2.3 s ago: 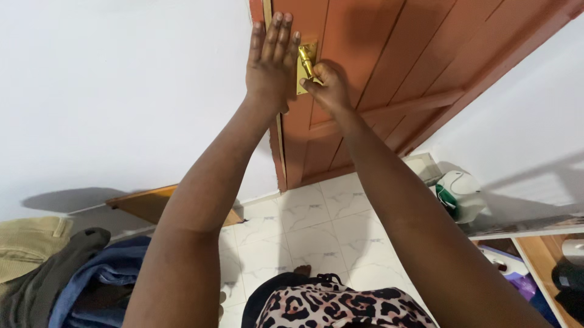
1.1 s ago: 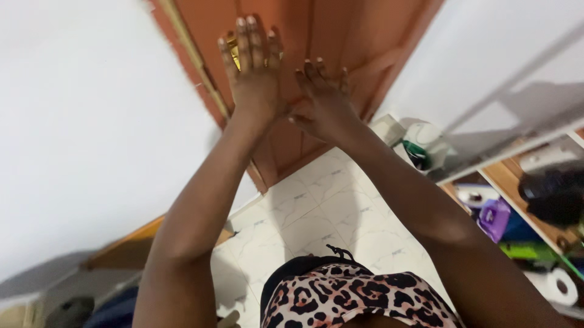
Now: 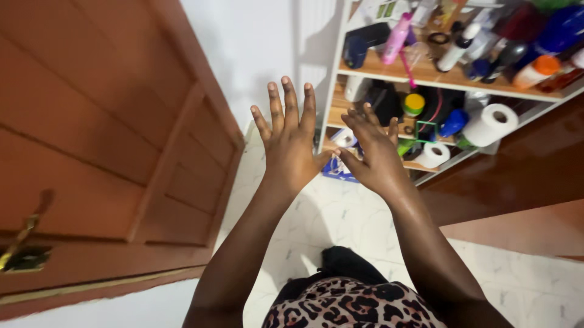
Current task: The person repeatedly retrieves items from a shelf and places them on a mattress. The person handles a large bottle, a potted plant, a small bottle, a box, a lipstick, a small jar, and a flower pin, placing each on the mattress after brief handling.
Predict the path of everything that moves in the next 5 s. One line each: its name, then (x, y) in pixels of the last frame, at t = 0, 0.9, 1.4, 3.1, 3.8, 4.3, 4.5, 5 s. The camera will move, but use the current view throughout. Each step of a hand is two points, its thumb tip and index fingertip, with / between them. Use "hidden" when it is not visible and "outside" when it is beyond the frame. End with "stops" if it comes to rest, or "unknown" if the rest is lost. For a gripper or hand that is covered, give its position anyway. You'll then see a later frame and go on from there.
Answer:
left hand: (335, 153)/(306, 85) (431, 94)/(401, 27) (415, 1)/outside outside outside (485, 17)/outside (520, 53)/(567, 12) outside
right hand: (339, 153)/(345, 118) (432, 105)/(444, 66) outside outside outside outside outside outside

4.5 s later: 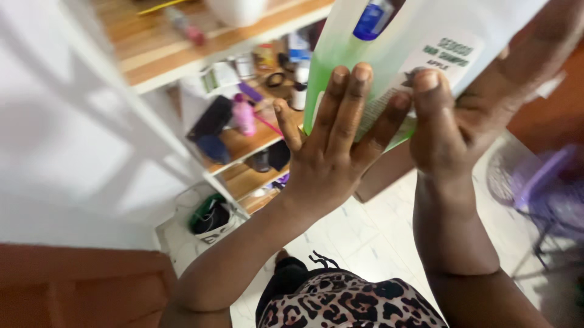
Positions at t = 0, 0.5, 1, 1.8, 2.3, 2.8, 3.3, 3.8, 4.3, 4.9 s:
large shampoo bottle with green cap: (411, 50) outside outside outside outside outside outside outside outside outside
left hand: (375, 129)/(399, 102) (562, 241)/outside outside outside outside outside outside outside outside outside
right hand: (422, 85)/(553, 21) outside outside outside outside outside outside outside outside outside

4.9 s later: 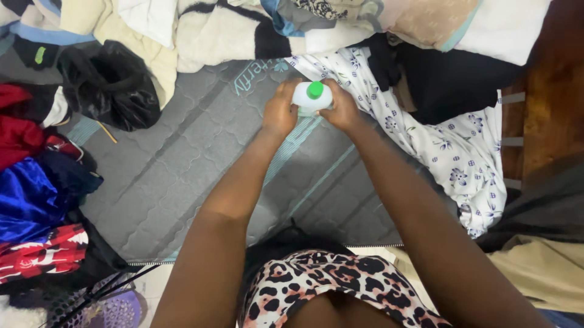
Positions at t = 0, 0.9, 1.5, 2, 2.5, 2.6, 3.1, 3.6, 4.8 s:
left hand: (293, 105)/(299, 80) (296, 132)/(286, 84) (290, 196)/(263, 154) (299, 253)/(260, 224) outside outside outside outside outside
right hand: (316, 113)/(320, 83) (324, 109)/(344, 69) (320, 176)/(334, 135) (304, 255)/(311, 207) outside outside outside outside outside

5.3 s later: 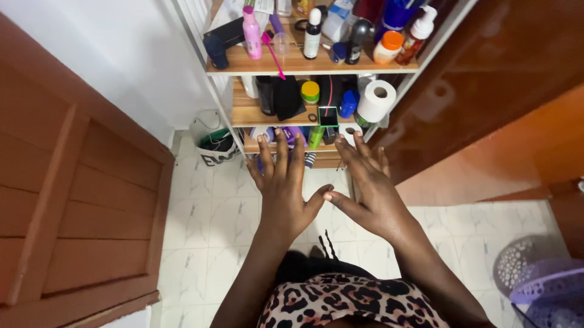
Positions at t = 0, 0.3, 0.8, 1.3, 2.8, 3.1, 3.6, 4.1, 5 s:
left hand: (333, 188)/(298, 137) (318, 142)/(280, 93) (271, 8)/outside outside (446, 314)/(489, 279) outside outside outside outside
right hand: (324, 196)/(339, 141) (312, 150)/(322, 96) (269, 11)/outside outside outside outside outside outside outside

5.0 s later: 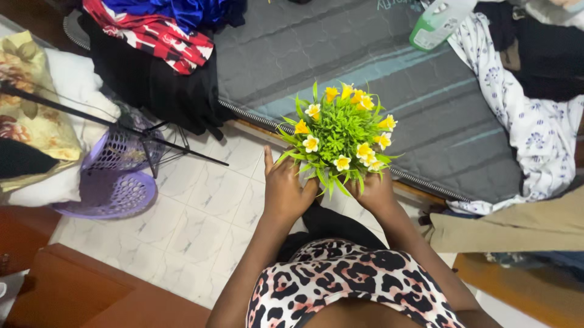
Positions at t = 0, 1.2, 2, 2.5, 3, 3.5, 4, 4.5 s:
yellow-flowered plant in white pot: (339, 135) (305, 18) (294, 17) outside stops
left hand: (314, 178)/(311, 156) (298, 51)/(290, 38) (295, 52)/(291, 40) (297, 56)/(284, 35) (306, 65)/(297, 34) (318, 68)/(320, 33) (360, 137)/(376, 92) (387, 242)/(435, 201)
right hand: (339, 171)/(341, 157) (302, 47)/(305, 37) (298, 51)/(305, 33) (311, 55)/(325, 35) (312, 65)/(328, 48) (339, 66)/(353, 47) (363, 146)/(386, 132) (385, 245)/(422, 246)

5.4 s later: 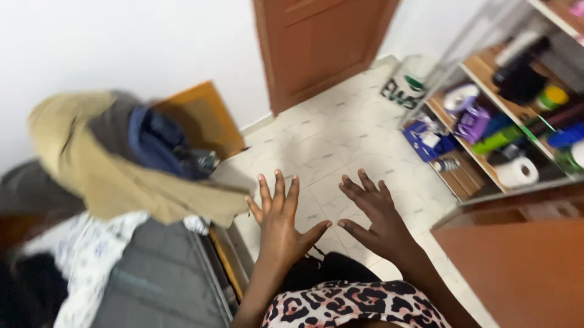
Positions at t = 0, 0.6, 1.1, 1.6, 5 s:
left hand: (328, 227)/(295, 179) (404, 172)/(396, 114) (472, 127)/(476, 66) (502, 68)/(507, 13) outside
right hand: (338, 223)/(340, 186) (412, 163)/(428, 133) (480, 118)/(498, 92) (507, 56)/(532, 31) unknown

